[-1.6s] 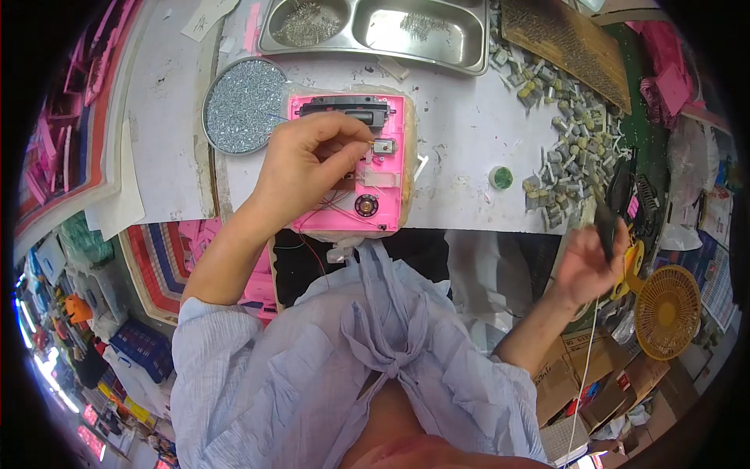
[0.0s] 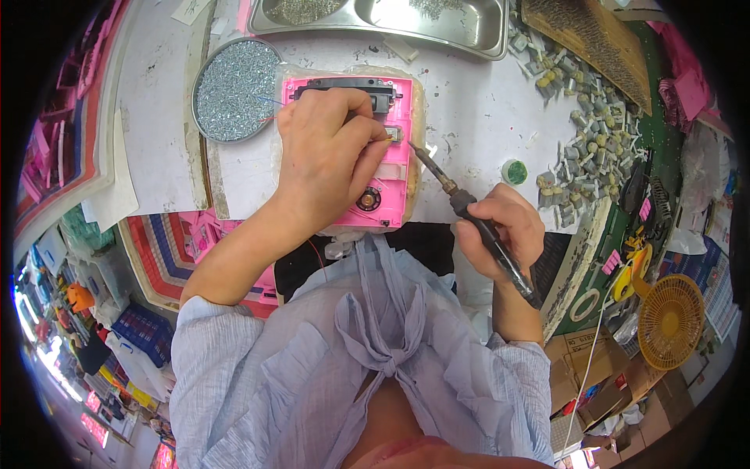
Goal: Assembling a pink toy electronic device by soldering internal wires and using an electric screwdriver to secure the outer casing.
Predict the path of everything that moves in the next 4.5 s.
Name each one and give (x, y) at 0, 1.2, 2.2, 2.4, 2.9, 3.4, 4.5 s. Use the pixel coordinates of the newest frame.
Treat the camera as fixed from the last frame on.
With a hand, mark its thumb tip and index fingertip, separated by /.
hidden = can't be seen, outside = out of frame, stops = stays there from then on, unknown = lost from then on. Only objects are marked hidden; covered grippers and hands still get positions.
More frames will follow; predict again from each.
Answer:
black soldering iron: (475, 218) (471, 205) (452, 218) (447, 215) (450, 217) (464, 217) (423, 115)
left hand: (378, 145)/(378, 133) (379, 139)/(380, 129) (382, 138)/(381, 132) (383, 138)/(382, 133) (383, 138)/(379, 135) (385, 140)/(382, 132) (341, 119)/(344, 114)
right hand: (456, 219)/(474, 204) (453, 205)/(471, 190) (434, 214)/(444, 209) (432, 211)/(439, 206) (437, 212)/(444, 206) (445, 210)/(461, 205) (385, 142)/(399, 80)

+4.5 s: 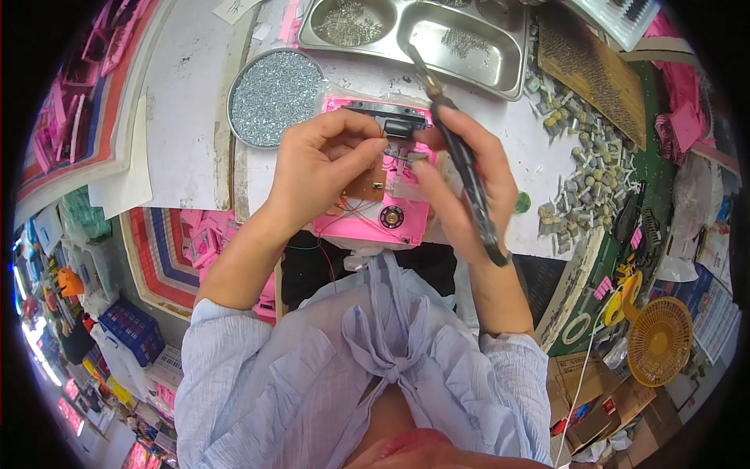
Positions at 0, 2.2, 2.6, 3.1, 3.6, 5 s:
black soldering iron: (455, 147) (458, 212) (456, 207) (456, 205) (475, 220) (481, 258)
left hand: (378, 141)/(380, 137) (374, 147)/(364, 144) (375, 146)/(364, 144) (376, 142)/(366, 139) (378, 143)/(366, 142) (384, 202)/(392, 190)
right hand: (418, 167)/(439, 114) (439, 206)/(439, 192) (434, 200)/(434, 185) (434, 196)/(438, 181) (456, 214)/(466, 197) (465, 257)/(467, 242)

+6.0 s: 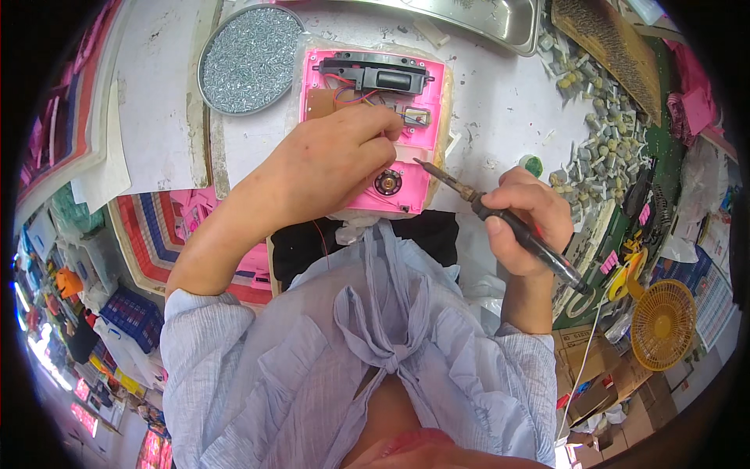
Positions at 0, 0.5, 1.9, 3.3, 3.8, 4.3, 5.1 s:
black soldering iron: (502, 219) hidden (483, 225) (660, 272) (657, 217) stops
left hand: (377, 170)/(385, 157) (375, 162)/(376, 151) (378, 170)/(386, 160) (343, 172)/(368, 152) (344, 173)/(367, 154) (377, 137)/(388, 125) (391, 137)/(406, 118)

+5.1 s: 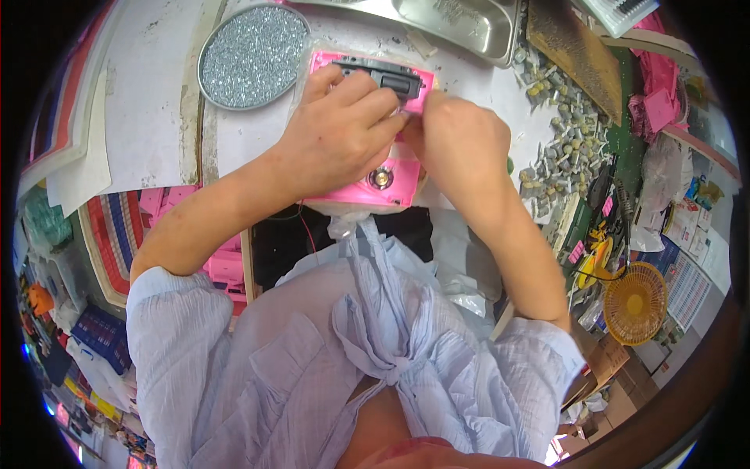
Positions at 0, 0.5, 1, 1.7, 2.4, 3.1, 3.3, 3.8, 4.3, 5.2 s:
pink plastic back cover: hidden hidden hidden hidden hidden hidden hidden hidden (637, 55) (665, 48)
left hand: (383, 136)/(398, 119) (392, 124)/(399, 113) (412, 107)/(423, 94) (394, 116)/(407, 100) (259, 233)/(252, 231) (267, 186)/(252, 182) (233, 219)/(204, 189) (180, 219)/(163, 214) (167, 218)/(156, 214) (171, 216)/(161, 210)
right hand: (420, 123)/(434, 126) (425, 118)/(430, 129) (415, 130)/(421, 126) (630, 64)/(632, 64) (489, 230)/(493, 224) (537, 200)/(539, 192) (615, 151)/(613, 144) (601, 25)/(605, 14) (647, 77)/(644, 79) (670, 69)/(664, 67)

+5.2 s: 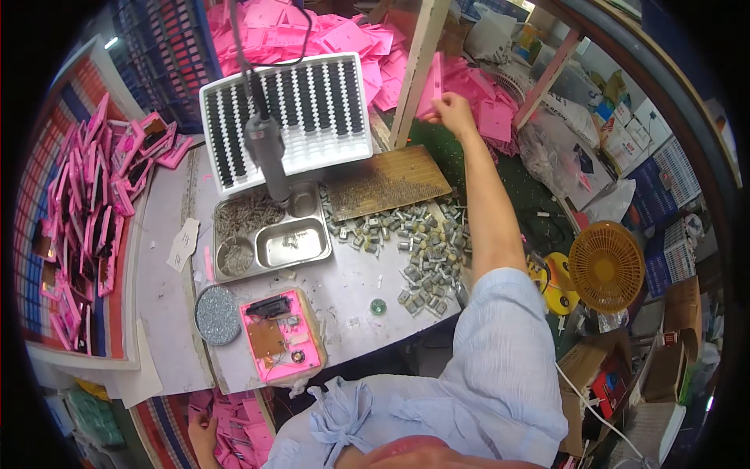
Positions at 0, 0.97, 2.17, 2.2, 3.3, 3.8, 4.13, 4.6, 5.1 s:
pink plastic back cover: (432, 87) (249, 272) (282, 333) stops
left hand: (212, 418)/(204, 415) (240, 303)/(218, 269) (270, 364)/(255, 339) (267, 364)/(254, 340) (237, 324)/(235, 325) (254, 319)/(246, 319) (220, 321)/(214, 321) (272, 327)/(269, 323) (296, 328)/(293, 324)
right hand: (447, 96)/(446, 100) (293, 285)/(298, 252) (313, 362)/(302, 323) (313, 360)/(302, 323) (229, 299)/(230, 296) (252, 266)/(258, 269) (295, 279)/(295, 278) (294, 288)/(294, 286) (294, 290)/(294, 287)

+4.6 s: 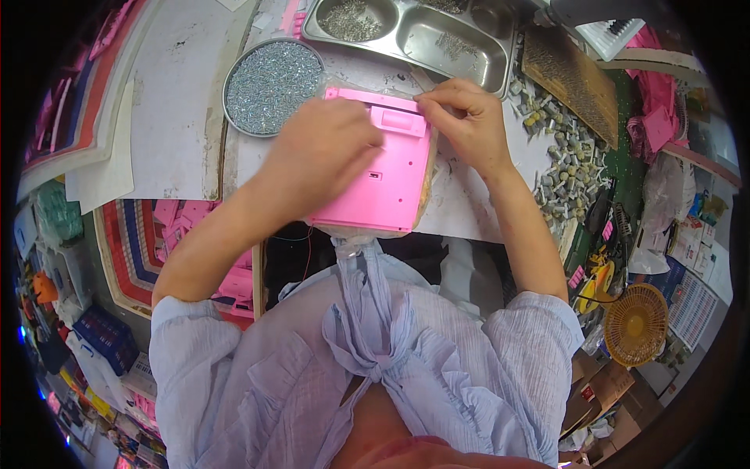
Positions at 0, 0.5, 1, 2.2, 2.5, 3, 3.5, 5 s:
gray electric screwdriver: (586, 11) (586, 11) (586, 11) (586, 11) (586, 11) outside (624, 64) (629, 144)
left hand: (367, 146)/(367, 138) (400, 165)/(400, 158) (404, 167)/(401, 162) (266, 98)/(262, 89) (259, 87)/(256, 87) (305, 136)/(307, 124) (343, 175)/(344, 167) (417, 128)/(410, 120)
right hand: (425, 107)/(422, 102) (423, 109)/(422, 104) (433, 100)/(431, 96) (433, 100)/(425, 103) (468, 82)/(461, 79) unknown

